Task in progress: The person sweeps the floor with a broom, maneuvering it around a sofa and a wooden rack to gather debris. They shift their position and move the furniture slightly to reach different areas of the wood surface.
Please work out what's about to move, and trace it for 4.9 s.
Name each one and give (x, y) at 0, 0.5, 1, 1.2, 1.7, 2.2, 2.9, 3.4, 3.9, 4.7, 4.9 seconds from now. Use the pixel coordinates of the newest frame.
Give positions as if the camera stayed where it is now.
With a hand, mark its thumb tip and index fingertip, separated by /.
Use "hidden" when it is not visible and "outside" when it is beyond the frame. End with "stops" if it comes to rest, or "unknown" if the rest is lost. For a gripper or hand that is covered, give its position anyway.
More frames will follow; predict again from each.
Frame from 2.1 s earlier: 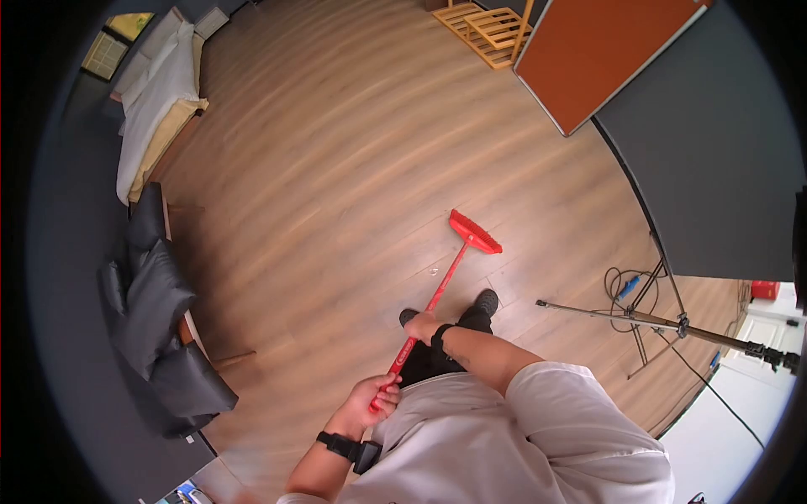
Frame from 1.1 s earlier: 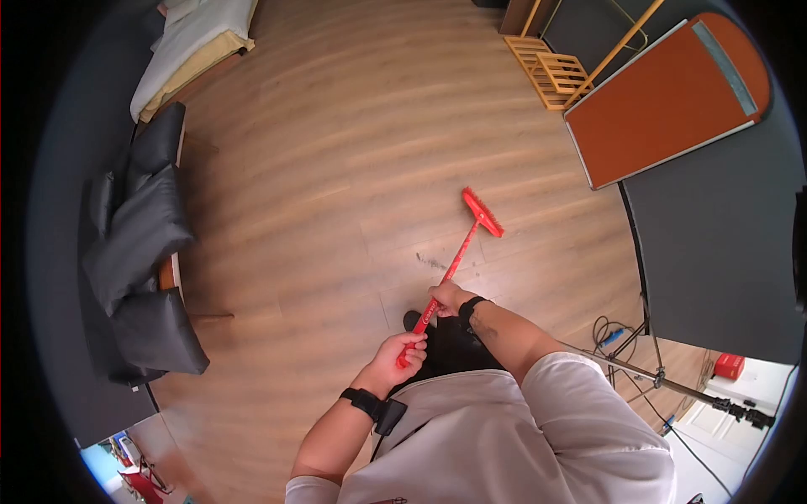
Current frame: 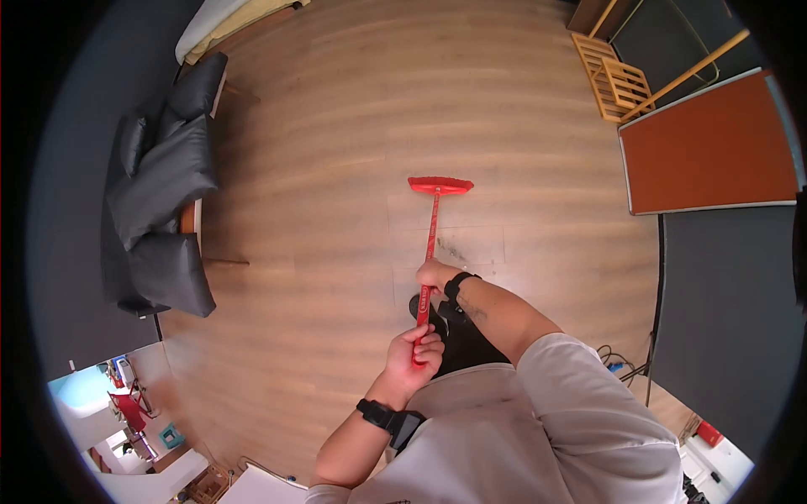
red broom: (434, 223) (444, 280) (478, 307) (436, 314) (338, 325) (423, 361) (473, 398) (527, 386) (456, 369) (336, 325) (304, 312)
left hand: (426, 326)/(427, 329) (410, 403)/(405, 408) (420, 381)/(412, 382) (369, 384)/(362, 384) (269, 402)/(265, 401) (330, 416)/(325, 412) (388, 475)/(390, 467) (457, 427)/(452, 423) (350, 438)/(351, 436) (246, 363)/(246, 363) (217, 353)/(219, 353)
right hand: (422, 279)/(423, 283) (406, 339)/(408, 343) (438, 325)/(442, 329) (401, 329)/(403, 335) (309, 339)/(308, 346) (377, 359)/(377, 366) (417, 393)/(419, 399) (476, 371)/(477, 375) (388, 367)/(387, 372) (303, 328)/(303, 332) (277, 316)/(275, 320)

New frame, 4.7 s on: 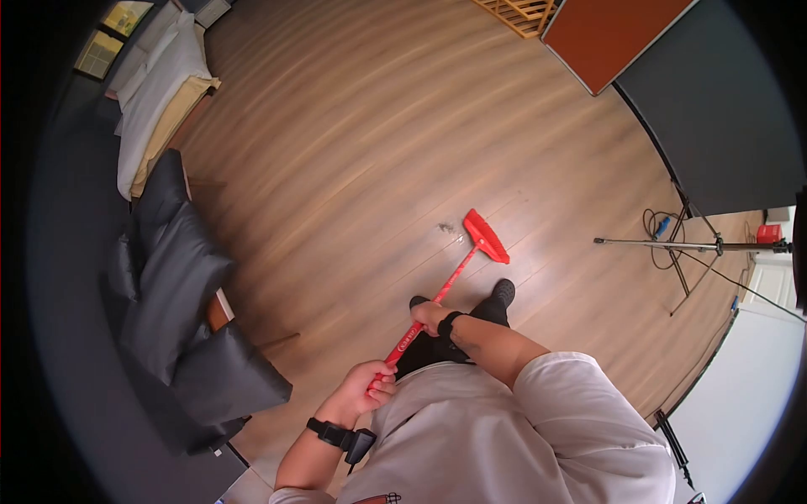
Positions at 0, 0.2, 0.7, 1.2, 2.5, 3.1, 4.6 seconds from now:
red broom: (456, 273) (420, 276) (393, 238) (392, 208) (334, 255) (310, 269) (389, 305)
left hand: (390, 370)/(391, 371) (349, 379)/(351, 377) (342, 355)/(347, 351) (400, 302)/(409, 312) (360, 358)/(365, 367) (333, 357)/(336, 370) (342, 387)/(341, 388)
right hand: (414, 318)/(417, 320) (381, 321)/(382, 325) (375, 286)/(377, 295) (394, 260)/(394, 263) (353, 304)/(356, 302) (342, 323)/(344, 326) (352, 356)/(359, 364)

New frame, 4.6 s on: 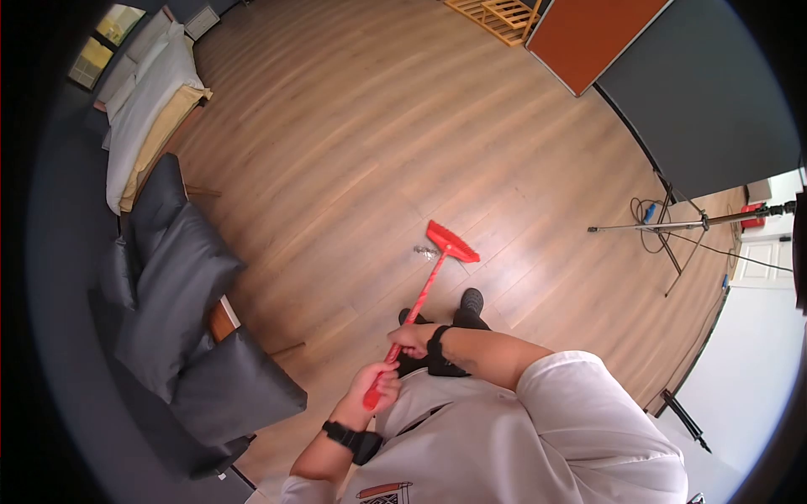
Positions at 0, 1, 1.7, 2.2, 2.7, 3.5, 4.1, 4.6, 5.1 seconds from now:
red broom: (431, 278) (553, 242) (447, 328) (424, 352) (382, 361) (342, 282) (339, 326) (355, 328) (330, 399)
left hand: (393, 365)/(392, 367) (546, 314)/(543, 314) (401, 409)/(406, 409) (396, 430)/(390, 432) (353, 433)/(353, 435) (337, 370)/(348, 369) (342, 422)/(349, 425) (336, 430)/(341, 439) (312, 470)/(316, 479)
right hand: (390, 340)/(399, 347) (519, 289)/(528, 294) (394, 372)/(404, 375) (398, 382)/(409, 389) (359, 395)/(365, 399) (343, 337)/(350, 341) (360, 386)/(363, 388) (377, 372)/(375, 374) (334, 422)/(335, 431)

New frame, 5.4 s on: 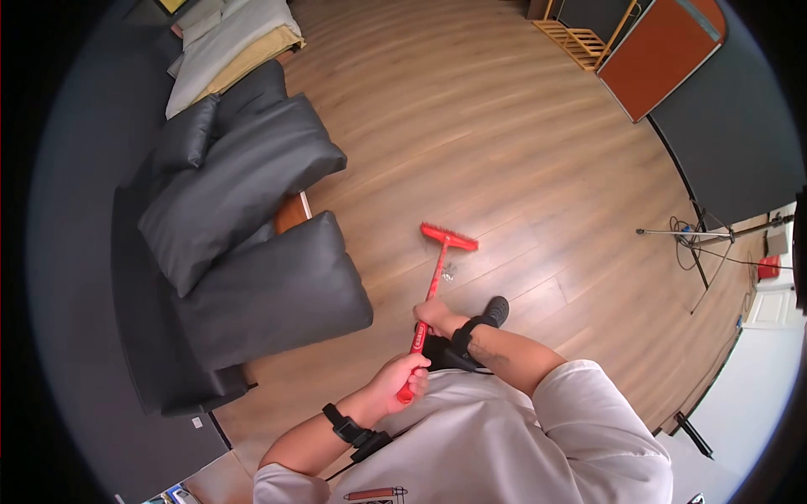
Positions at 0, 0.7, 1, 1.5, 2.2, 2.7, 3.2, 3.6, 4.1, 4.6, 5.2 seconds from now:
red broom: (438, 272) (435, 245) (473, 269) (509, 305) (398, 258) (433, 278) (389, 288) (434, 300) (451, 274) (472, 303) (500, 298)
left hand: (427, 359)/(415, 368) (435, 334)/(438, 339) (461, 330)/(464, 331) (497, 349)/(499, 350) (429, 301)/(433, 308) (482, 340)/(483, 342) (436, 328)/(438, 327) (483, 352)/(484, 356) (491, 323)/(490, 329) (494, 347)/(492, 351) (513, 345)/(510, 350)
right hand: (416, 312)/(420, 314) (451, 315)/(447, 319) (525, 350)/(526, 368) (579, 397)/(581, 403) (443, 327)/(442, 330) (499, 375)/(495, 379) (454, 360)/(457, 361) (495, 383)/(495, 382) (510, 376)/(507, 373) (505, 394)/(505, 397) (513, 399)/(518, 403)

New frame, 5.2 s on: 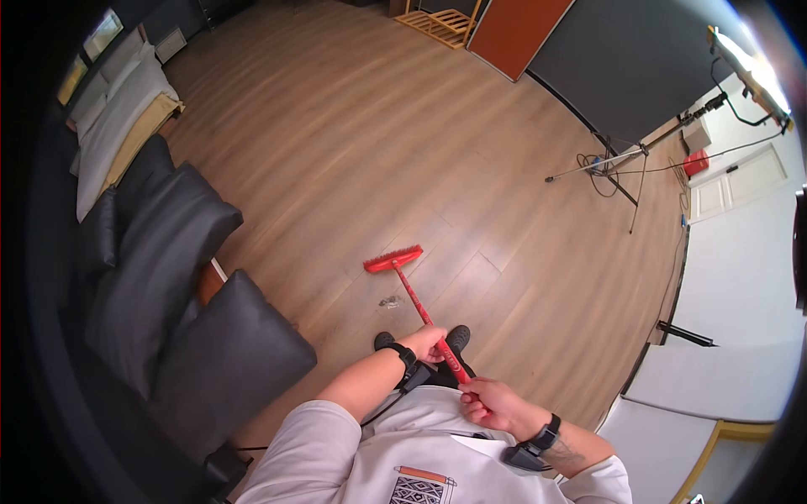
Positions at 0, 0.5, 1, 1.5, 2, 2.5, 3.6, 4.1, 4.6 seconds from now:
red broom: (414, 297) (453, 322) (526, 285) (510, 290) (435, 354) (380, 445) (359, 435) (368, 422) (379, 433)
left hand: (449, 336)/(448, 341) (475, 360)/(472, 360) (515, 326)/(513, 331) (496, 354)/(496, 358) (441, 439)/(442, 442) outside (389, 499)/outside (400, 500)/outside (380, 496)/(374, 502)
right hand: (462, 388)/(469, 391) (495, 409)/(506, 410) (516, 337)/(515, 350) (471, 325)/(471, 333) (410, 404)/(416, 406) (370, 474)/(376, 477) (375, 466)/(380, 470) (378, 464)/(386, 465) (374, 449)/(379, 450)

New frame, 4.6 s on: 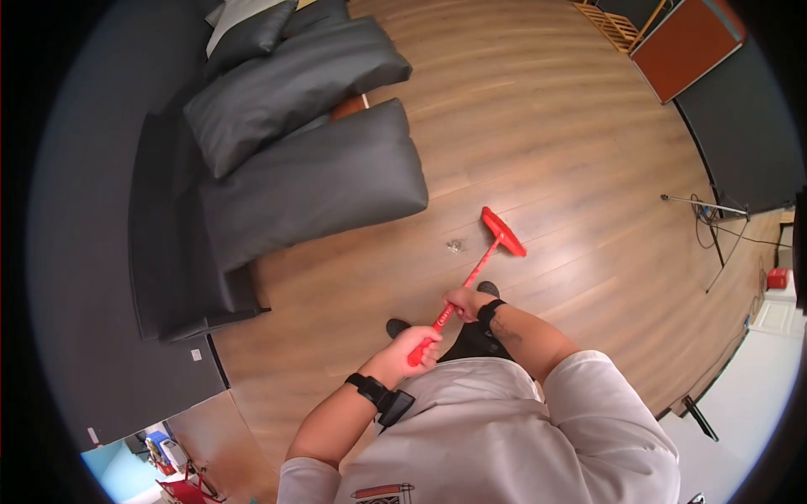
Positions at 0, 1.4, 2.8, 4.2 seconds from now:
red broom: (478, 267) (308, 307) (226, 293) (294, 326)
left hand: (441, 336)/(429, 341) (266, 383)/(262, 384) (208, 351)/(206, 350) (255, 369)/(250, 368)
right hand: (445, 302)/(452, 303) (300, 346)/(303, 348) (232, 314)/(237, 319) (295, 339)/(297, 342)

